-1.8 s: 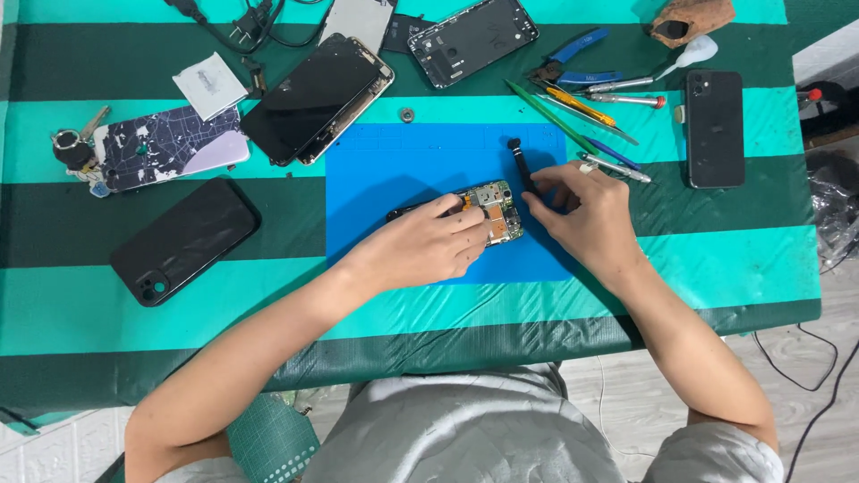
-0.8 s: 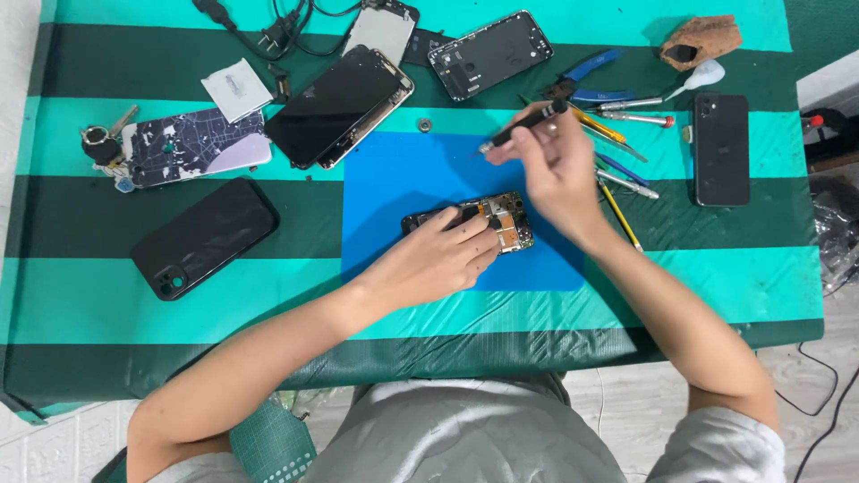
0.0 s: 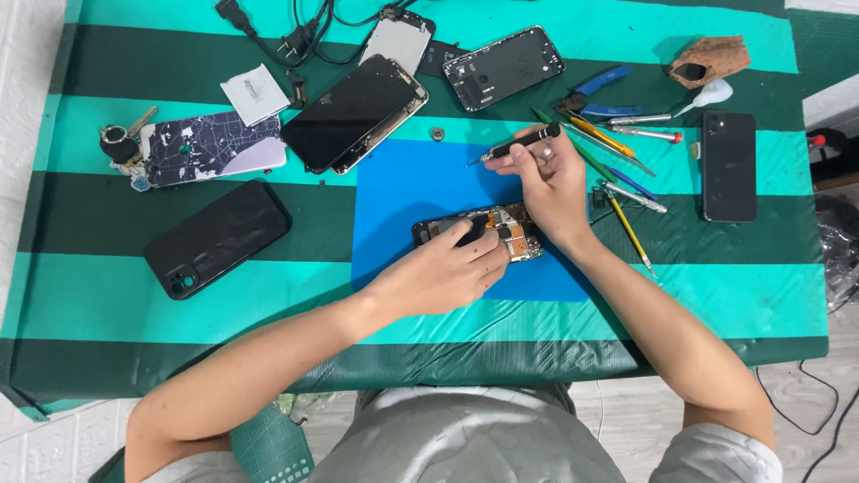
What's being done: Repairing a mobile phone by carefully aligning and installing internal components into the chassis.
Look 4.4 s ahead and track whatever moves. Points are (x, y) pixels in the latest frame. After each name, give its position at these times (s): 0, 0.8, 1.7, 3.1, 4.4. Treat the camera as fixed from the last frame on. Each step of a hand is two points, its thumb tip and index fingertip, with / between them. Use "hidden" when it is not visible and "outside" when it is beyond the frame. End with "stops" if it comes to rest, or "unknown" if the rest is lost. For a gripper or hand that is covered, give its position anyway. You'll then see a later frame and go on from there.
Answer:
black precision screwdriver: (518, 144) (547, 151) (542, 190) (542, 213) (548, 223)
left hand: (495, 284)/(500, 257) (463, 213)/(467, 199) (481, 225)/(485, 215) (482, 229)/(470, 198) (476, 227)/(459, 209)
right hand: (516, 148)/(516, 137) (548, 155)/(542, 144) (546, 194)/(537, 177) (534, 214)/(535, 207) (536, 225)/(549, 215)

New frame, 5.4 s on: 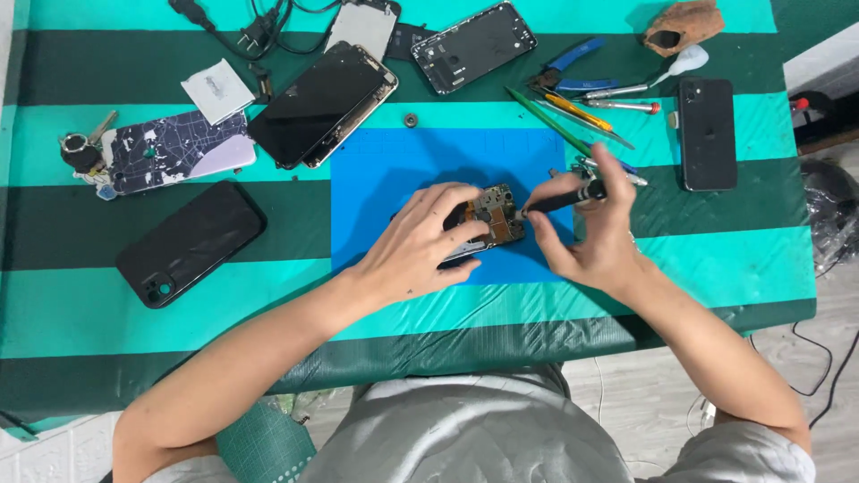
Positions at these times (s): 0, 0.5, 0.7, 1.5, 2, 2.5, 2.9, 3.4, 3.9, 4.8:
black precision screwdriver: (561, 200) (536, 228) (524, 234) (511, 233) (507, 233) hidden hidden hidden hidden (485, 245)
opened phone chassis with exposed circuit board: (460, 227) (456, 225) (457, 221) (456, 221) (456, 221) (461, 223) (399, 245) (343, 271) (407, 236) (441, 231)
left hand: (478, 257)/(483, 228) (475, 248)/(479, 241) (475, 248)/(479, 242) (473, 247)/(478, 243) (474, 248)/(478, 242) (478, 247)/(476, 243) (427, 269)/(425, 262) (370, 292)/(367, 272) (427, 260)/(427, 250) (461, 256)/(466, 249)
right hand: (533, 215)/(600, 141) (521, 240)/(558, 190) (508, 243)/(528, 200) (502, 244)/(503, 205) (510, 237)/(496, 216) (498, 241)/(494, 229) (435, 259)/(419, 245) (369, 282)/(348, 258) (451, 248)/(427, 235) (491, 246)/(478, 239)

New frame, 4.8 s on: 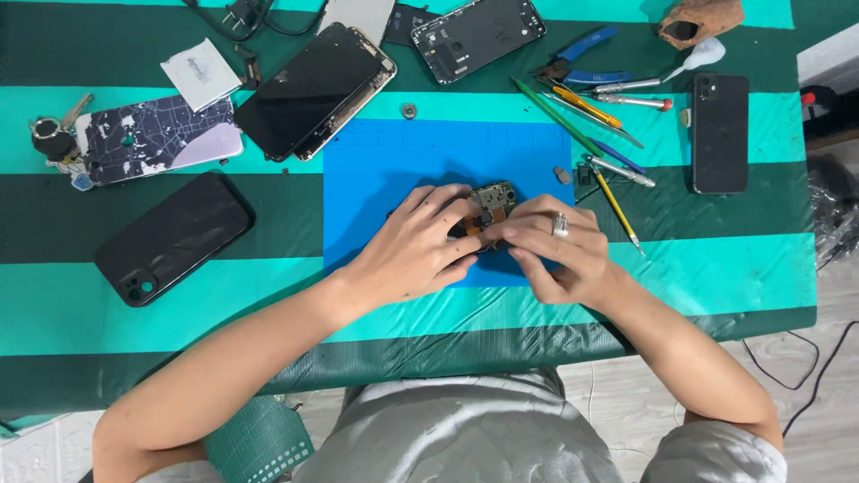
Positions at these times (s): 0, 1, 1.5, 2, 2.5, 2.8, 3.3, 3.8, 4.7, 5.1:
black precision screwdriver: (505, 243) (503, 242) (503, 241) (501, 245) (506, 242) (505, 241) (503, 223) (378, 226) (567, 199) (562, 200)
left hand: (473, 251)/(478, 243) (477, 252)/(482, 240) (475, 252)/(480, 241) (477, 252)/(480, 242) (478, 252)/(483, 241) (477, 253)/(483, 242) (458, 265)/(465, 231) (275, 259)/(251, 213) (410, 148)/(429, 141) (404, 165)/(438, 154)
right hand: (510, 244)/(497, 236) (495, 247)/(504, 234) (502, 250)/(501, 225) (500, 248)/(499, 241) (501, 248)/(509, 237) (508, 245)/(504, 230) (488, 229)/(494, 192) (360, 250)/(342, 206) (556, 201)/(585, 157) (553, 203)/(579, 160)

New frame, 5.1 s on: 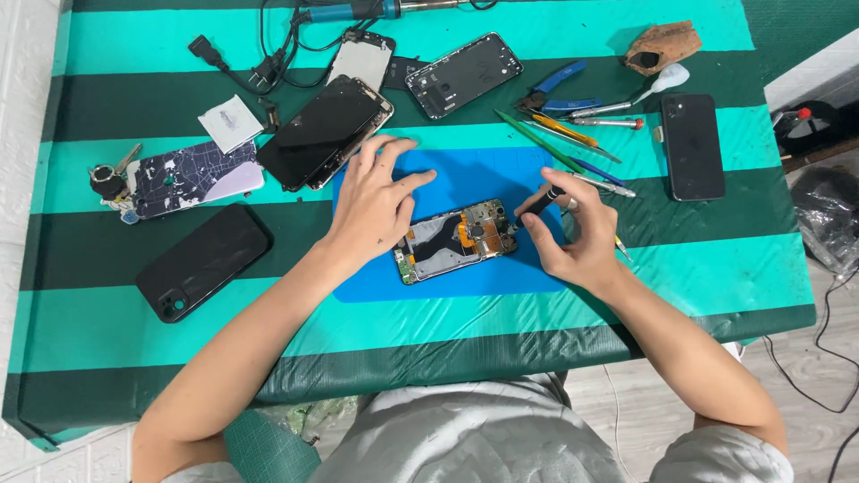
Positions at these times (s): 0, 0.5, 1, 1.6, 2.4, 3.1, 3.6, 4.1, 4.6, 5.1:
black precision screwdriver: (537, 207) (529, 208) (544, 198) (532, 211) (519, 212) (516, 213) (514, 211) (517, 212) stops
left hand: (401, 188)/(429, 177) (417, 184)/(423, 186) (456, 227)/(464, 229) (459, 233)/(465, 227) (459, 239)/(463, 232) (462, 239)/(463, 229) (458, 236)/(459, 226) (455, 235)/(457, 231) (455, 236)/(459, 233) (458, 234)/(455, 219)
right hand: (530, 211)/(545, 170) (525, 213)/(536, 173) (533, 205)/(553, 168) (524, 214)/(539, 204) (518, 212)/(527, 199) (517, 213)/(524, 201) (515, 212)/(524, 200) (516, 211)/(526, 199) (513, 214)/(524, 202) (509, 218)/(517, 207)

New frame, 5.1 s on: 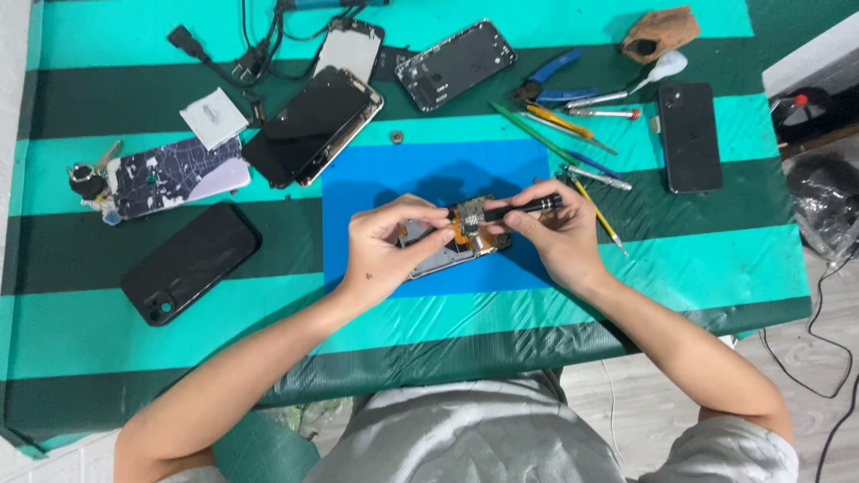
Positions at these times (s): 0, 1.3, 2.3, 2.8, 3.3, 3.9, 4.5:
black precision screwdriver: (517, 211) (531, 196) (491, 228) (488, 227) stops
left hand: (452, 231)/(449, 216) (445, 229)/(452, 209) (460, 253)/(463, 234) stops
right hand: (505, 214)/(512, 203) (517, 203)/(541, 159) (481, 235)/(484, 212) (480, 235)/(480, 210) (481, 233)/(479, 211) (470, 234)/(462, 217) (475, 234)/(470, 206)

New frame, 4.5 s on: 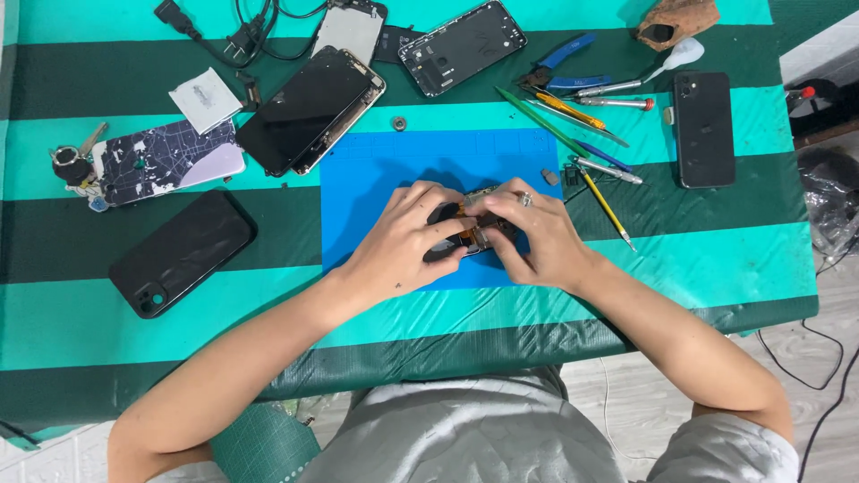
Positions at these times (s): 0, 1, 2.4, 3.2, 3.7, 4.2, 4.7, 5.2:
black precision screwdriver: (490, 220) (489, 221) (487, 221) (488, 218) (485, 221) (486, 222) (525, 194) (532, 203)
left hand: (465, 247)/(466, 231) (462, 246)/(464, 232) (460, 246)/(460, 229) (461, 246)/(461, 232) (462, 246)/(463, 230) (462, 245)/(467, 230) (460, 264)/(462, 197) (441, 277)/(447, 193)
right hand: (481, 228)/(477, 199) (476, 228)/(474, 200) (482, 226)/(474, 200) (483, 222)/(479, 195) (481, 225)/(474, 207) (476, 225)/(472, 206) (512, 203)/(540, 159) (528, 204)/(513, 177)

